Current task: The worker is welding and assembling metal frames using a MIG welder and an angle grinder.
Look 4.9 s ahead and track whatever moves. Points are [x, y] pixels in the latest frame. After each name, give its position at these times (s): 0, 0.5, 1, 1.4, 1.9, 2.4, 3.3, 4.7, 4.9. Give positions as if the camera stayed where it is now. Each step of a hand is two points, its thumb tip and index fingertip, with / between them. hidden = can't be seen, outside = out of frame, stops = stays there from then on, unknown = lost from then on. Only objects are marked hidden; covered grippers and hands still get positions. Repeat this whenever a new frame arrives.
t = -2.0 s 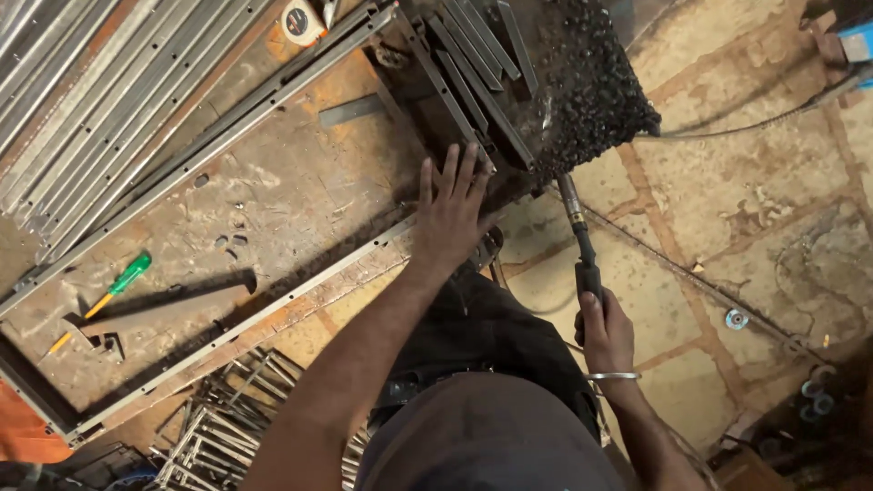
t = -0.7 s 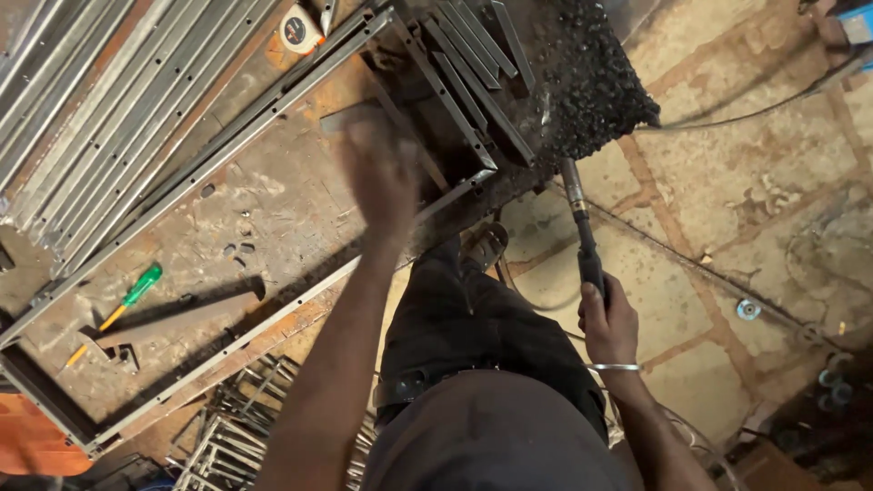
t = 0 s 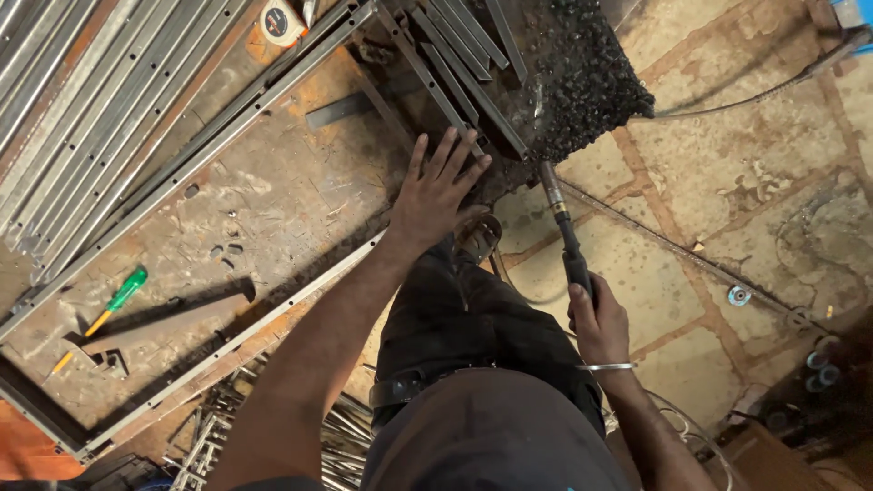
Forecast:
MIG welding torch: [569, 239] [564, 242] [555, 241] stops
rectangular metal frame: [239, 229] [245, 229] [258, 228] [262, 229] [260, 227] [260, 223] stops
left hand: [486, 217]/[490, 159] [462, 202]/[481, 122] [471, 156]/[477, 127] [472, 155]/[476, 127] [474, 143]/[481, 125] [475, 135]/[484, 128] stops
right hand: [575, 284]/[576, 279] [571, 283]/[567, 293] [564, 280]/[564, 293] [557, 284]/[560, 304] [555, 281]/[557, 298] [557, 284]/[558, 300] [558, 285]/[560, 311] [564, 281]/[563, 299] [561, 281]/[560, 299]

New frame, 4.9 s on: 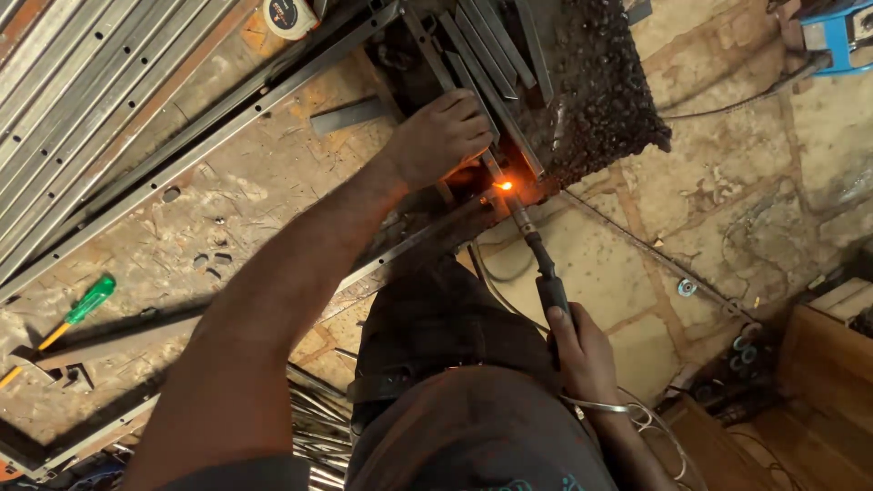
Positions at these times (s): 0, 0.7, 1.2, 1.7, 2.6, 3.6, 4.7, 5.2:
left hand: [473, 148]/[477, 140] [473, 146]/[480, 138] [472, 146]/[478, 139] [469, 148]/[473, 143] [511, 262]/[487, 238] [533, 262]/[505, 250] [530, 262]/[495, 249] [534, 263]/[496, 244]
right hand: [556, 307]/[552, 322] [556, 306]/[552, 322] [556, 303]/[552, 323] [557, 304]/[553, 323] [559, 309]/[552, 305] [552, 305]/[551, 313] [553, 302]/[555, 304] [555, 302]/[557, 305]

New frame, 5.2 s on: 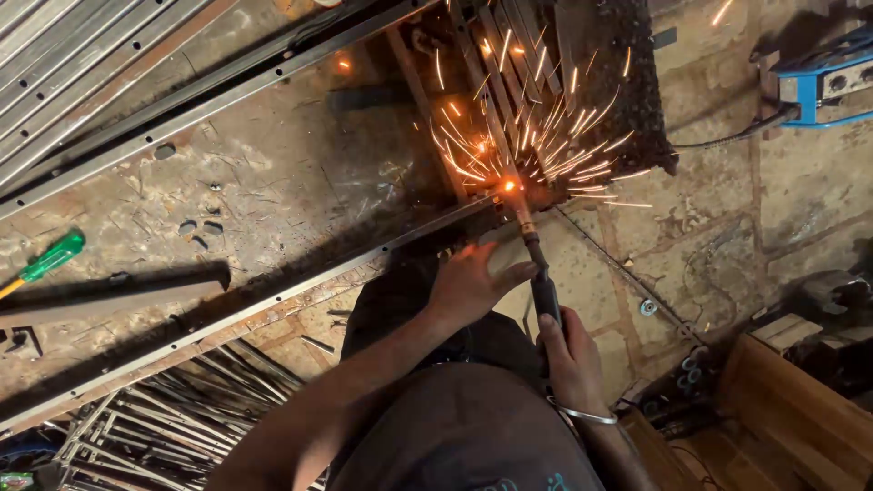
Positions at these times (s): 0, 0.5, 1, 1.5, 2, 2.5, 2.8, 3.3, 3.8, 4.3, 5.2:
MIG welding torch: [539, 266] [540, 261] [549, 215] [511, 130] [518, 134] [428, 195] [301, 265] [130, 419] [58, 426] [6, 411] outside
rectangular metal frame: [232, 213] [232, 213] [232, 213] [232, 213] [232, 213] [232, 213] [232, 213] [232, 213] [232, 213] [232, 213] [288, 315]
left hand: [535, 274]/[491, 250] [536, 270]/[497, 255] [513, 220]/[488, 193] [496, 158]/[453, 136] [479, 152]/[442, 137] [262, 312]/[277, 286] [121, 434]/[157, 412] outside outside outside [14, 406]/[29, 395]
right hand: [547, 314]/[544, 317] [548, 312]/[546, 317] [553, 261]/[540, 272] [520, 185]/[508, 214] [529, 199]/[518, 218] [464, 241]/[470, 256] [347, 308]/[357, 284] [137, 466]/[175, 467] [43, 475]/[97, 477] outside/[27, 475] outside

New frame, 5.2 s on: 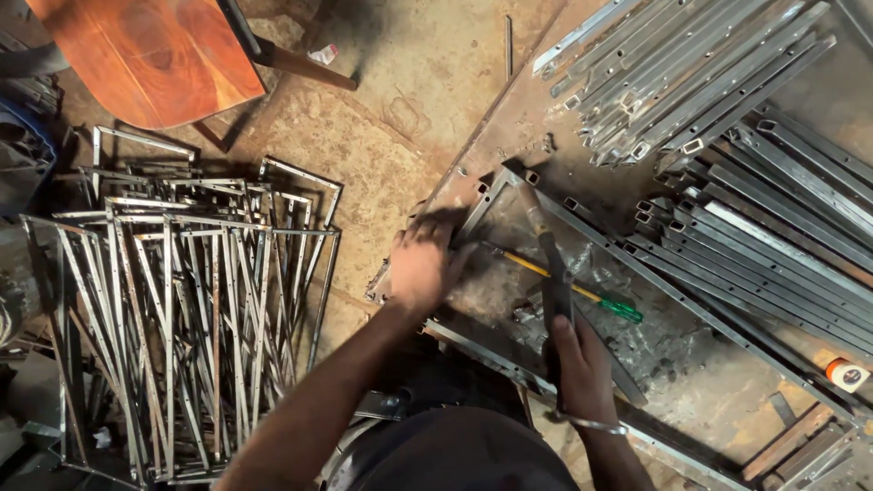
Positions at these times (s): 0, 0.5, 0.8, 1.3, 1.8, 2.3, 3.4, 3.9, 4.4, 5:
MIG welding torch: [555, 266] [546, 261] [542, 257] [541, 257] [554, 262] [546, 264] [481, 295] [478, 291] [469, 278] [468, 280]
rectangular metal frame: [600, 341] [604, 352] [602, 350] [597, 349] [604, 345] [609, 349] [621, 295] [626, 290] [634, 292] [642, 280]
left hand: [472, 247]/[444, 220] [473, 247]/[454, 242] [471, 245]/[453, 240] [470, 244]/[452, 247] [474, 246]/[453, 244] [474, 249]/[455, 252] [386, 251]/[366, 244] [388, 246]/[365, 235] [396, 242]/[377, 235] [445, 271]/[440, 283]
right hand: [560, 319]/[548, 330] [552, 307]/[540, 319] [547, 303]/[538, 320] [546, 303]/[538, 324] [559, 308]/[548, 329] [553, 309]/[541, 324] [498, 345]/[504, 337] [491, 342]/[508, 332] [479, 319]/[490, 323] [482, 331]/[492, 336]

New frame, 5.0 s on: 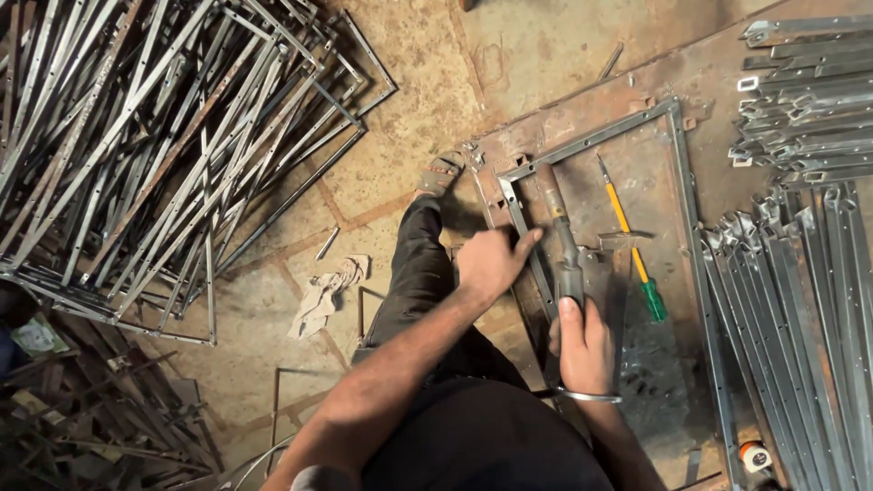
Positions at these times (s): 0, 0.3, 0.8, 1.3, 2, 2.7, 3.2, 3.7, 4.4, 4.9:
MIG welding torch: [567, 250] [560, 248] [558, 250] [547, 261] [548, 265] [556, 271] [551, 269] [616, 279] [571, 446] [534, 462]
rectangular metal frame: [634, 327] [637, 328] [636, 332] [646, 332] [650, 344] [636, 353] [626, 349] [629, 328] [619, 272] [619, 272]
left hand: [540, 234]/[508, 247] [537, 228]/[516, 250] [538, 229]/[517, 250] [539, 242]/[520, 250] [542, 252]/[527, 253] [546, 246]/[523, 258] [536, 242]/[520, 254] [542, 233]/[515, 249] [545, 263]/[517, 255] [638, 316]/[617, 294]
right hand: [568, 299]/[559, 311] [558, 297]/[560, 301] [558, 297]/[557, 307] [554, 309]/[550, 322] [554, 311]/[551, 316] [559, 317]/[555, 328] [552, 315]/[547, 335] [603, 330]/[588, 341] [570, 479]/[563, 464] [535, 483]/[520, 476]

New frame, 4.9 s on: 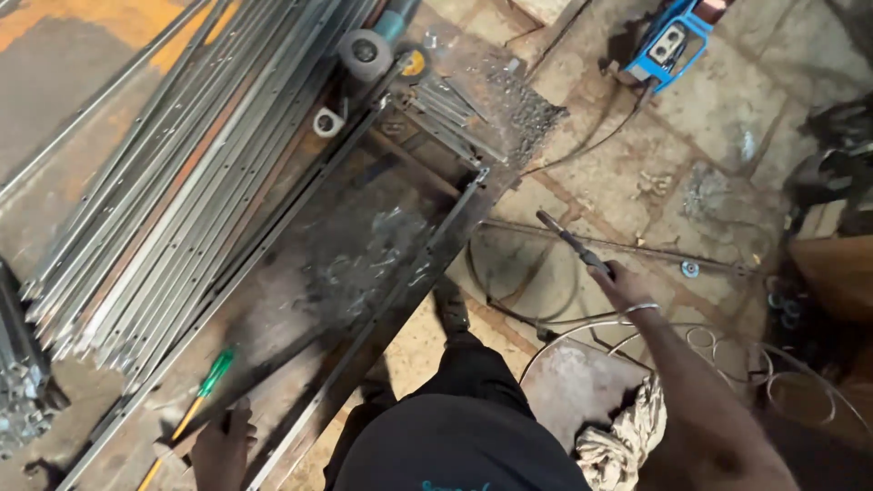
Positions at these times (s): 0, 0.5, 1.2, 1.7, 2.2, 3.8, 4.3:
MIG welding torch: [584, 254] [556, 202] [522, 197] hidden hidden [505, 226] [505, 226]
rectangular metal frame: [300, 307] [300, 307] [300, 307] [343, 263] [370, 289] [292, 277] [391, 261]
left hand: [244, 403]/[247, 414] [348, 355]/[337, 364] [346, 388]/[336, 400] outside outside outside outside
right hand: [589, 274]/[602, 277] [556, 217]/[564, 224] [522, 206]/[527, 200] unknown

